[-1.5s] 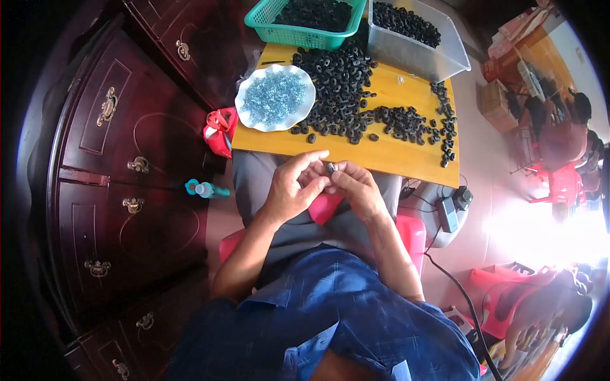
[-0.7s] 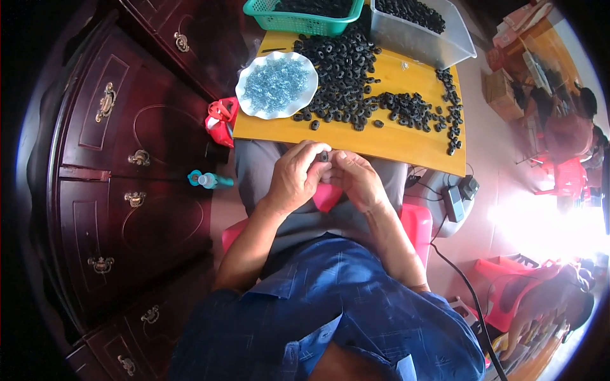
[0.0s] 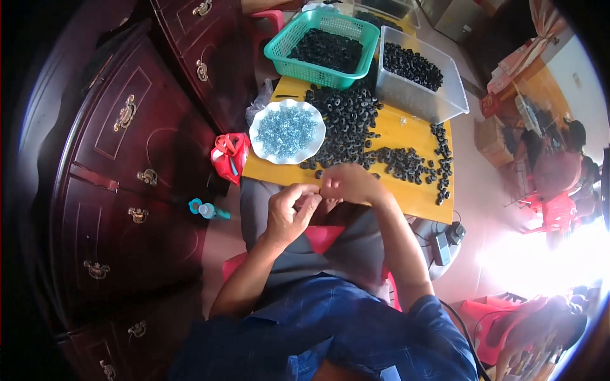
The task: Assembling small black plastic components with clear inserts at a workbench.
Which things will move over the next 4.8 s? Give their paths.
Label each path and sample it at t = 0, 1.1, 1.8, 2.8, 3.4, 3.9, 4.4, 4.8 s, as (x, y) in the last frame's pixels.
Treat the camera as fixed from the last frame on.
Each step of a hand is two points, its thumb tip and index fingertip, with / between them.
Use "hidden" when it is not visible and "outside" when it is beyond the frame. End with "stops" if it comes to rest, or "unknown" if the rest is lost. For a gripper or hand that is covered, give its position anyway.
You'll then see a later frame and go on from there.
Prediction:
small black plastic ring: (376, 176) (376, 176) (376, 176) hidden hidden (329, 183) (336, 187) (331, 186)
left hand: (317, 197)/(314, 190) (325, 206)/(325, 203) (324, 207)/(325, 203) (375, 183)/(377, 172) (350, 177)/(349, 174) (320, 176)/(324, 176) (333, 188)/(333, 178) (328, 189)/(328, 178)
right hand: (326, 185)/(330, 187) (407, 125)/(407, 124) (398, 121)/(398, 120) (417, 148)/(415, 148) (397, 172)/(394, 169) (354, 185)/(351, 182) (347, 188)/(345, 186) (348, 187)/(345, 185)

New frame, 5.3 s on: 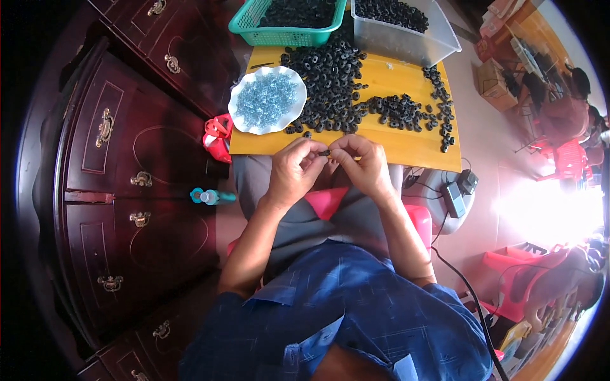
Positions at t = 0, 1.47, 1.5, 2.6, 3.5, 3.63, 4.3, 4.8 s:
right hand: (335, 151)/(335, 148) (367, 85)/(367, 84) (368, 84)/(369, 83) (341, 142)/(336, 142) (335, 148)/(333, 150) (331, 150)/(331, 152) (335, 153)/(334, 155) (339, 157)/(337, 161)

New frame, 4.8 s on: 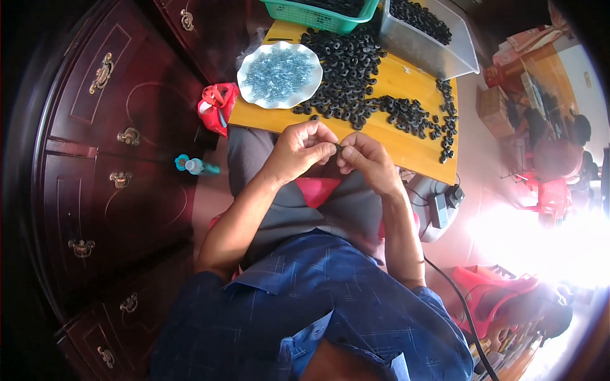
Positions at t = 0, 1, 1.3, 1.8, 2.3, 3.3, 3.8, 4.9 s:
left hand: (334, 146)/(334, 143) (336, 155)/(336, 152) (333, 157)/(335, 155) (336, 159)/(337, 137) (332, 156)/(338, 142) (339, 156)/(345, 142) (330, 147)/(330, 147) (328, 148)/(332, 144)
right hand: (346, 147)/(342, 151) (341, 158)/(350, 164) (339, 162)/(343, 169) (338, 152)/(331, 159) (334, 150)/(326, 156) (345, 146)/(333, 151) (334, 153)/(325, 163) (371, 127)/(381, 108)

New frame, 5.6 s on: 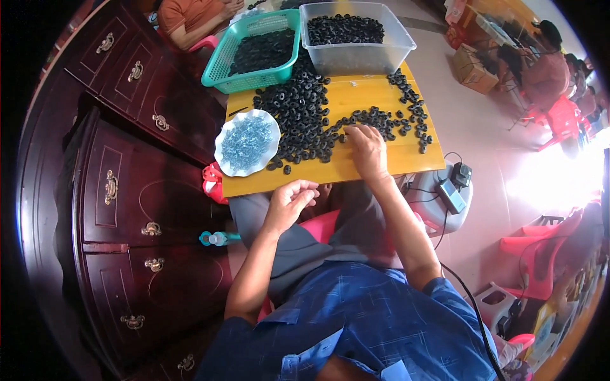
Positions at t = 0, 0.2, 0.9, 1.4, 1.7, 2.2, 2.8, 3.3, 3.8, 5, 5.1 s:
small black plastic ring: hidden (318, 156) (288, 178) (291, 180) (291, 180) (293, 180) (298, 181) (289, 183) (300, 183) stops
left hand: (311, 192)/(315, 187) (305, 185)/(305, 174) (289, 183)/(286, 177) (293, 183)/(289, 179) (292, 184)/(289, 180) (292, 183)/(290, 179) (295, 184)/(295, 177) (296, 186)/(293, 179) (298, 188)/(302, 177) (300, 190)/(304, 182) (300, 190)/(304, 182)
right hand: (352, 140)/(348, 132) (323, 154)/(324, 147) (368, 100)/(369, 99) (406, 103)/(407, 102) (402, 104)/(405, 104) (377, 98)/(379, 101) (309, 171)/(305, 168) (308, 179)/(304, 176) (316, 178)/(312, 175) (352, 145)/(353, 143) (356, 142)/(356, 139)

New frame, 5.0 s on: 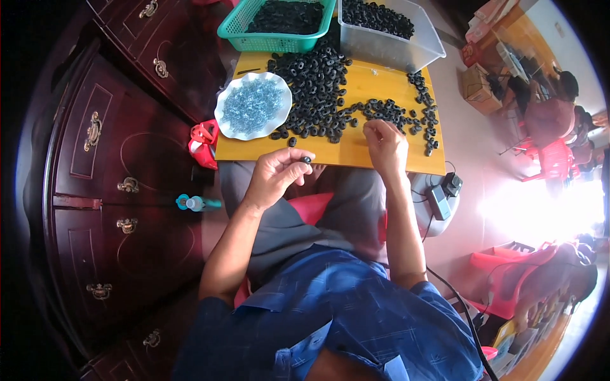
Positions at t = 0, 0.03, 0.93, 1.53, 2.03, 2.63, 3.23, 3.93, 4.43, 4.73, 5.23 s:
right hand: (364, 131)/(365, 129) (369, 129)/(369, 126) (369, 128)/(367, 125) (356, 130)/(357, 128) (319, 163)/(315, 158) (318, 161)/(316, 156) (320, 161)/(319, 157) (321, 163)/(320, 158) (317, 165)/(320, 165) (314, 166)/(316, 163) (320, 160)/(315, 161)

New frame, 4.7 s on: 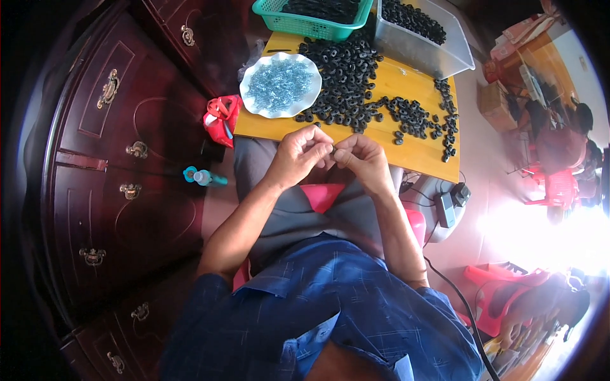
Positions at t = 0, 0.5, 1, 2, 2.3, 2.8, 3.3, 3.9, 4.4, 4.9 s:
small black plastic ring: (398, 141) (398, 141) (398, 141) (398, 141) (399, 141) (399, 141) hidden hidden (329, 152) (325, 148)
left hand: (331, 146)/(330, 147) (336, 164)/(337, 127) (328, 155)/(332, 140) (308, 131)/(310, 123) (307, 133)/(311, 127) (316, 140)/(320, 136) (316, 142)/(319, 137) (328, 158)/(328, 148) (324, 156)/(322, 149) (320, 155)/(319, 147)
right hand: (335, 154)/(336, 151) (341, 149)/(336, 150) (344, 145)/(329, 147) (335, 160)/(335, 163) (376, 46)/(377, 37) (402, 136)/(406, 133) (391, 142)/(394, 141) (332, 150)/(331, 155) (399, 81)/(399, 81) (394, 76)/(399, 73)

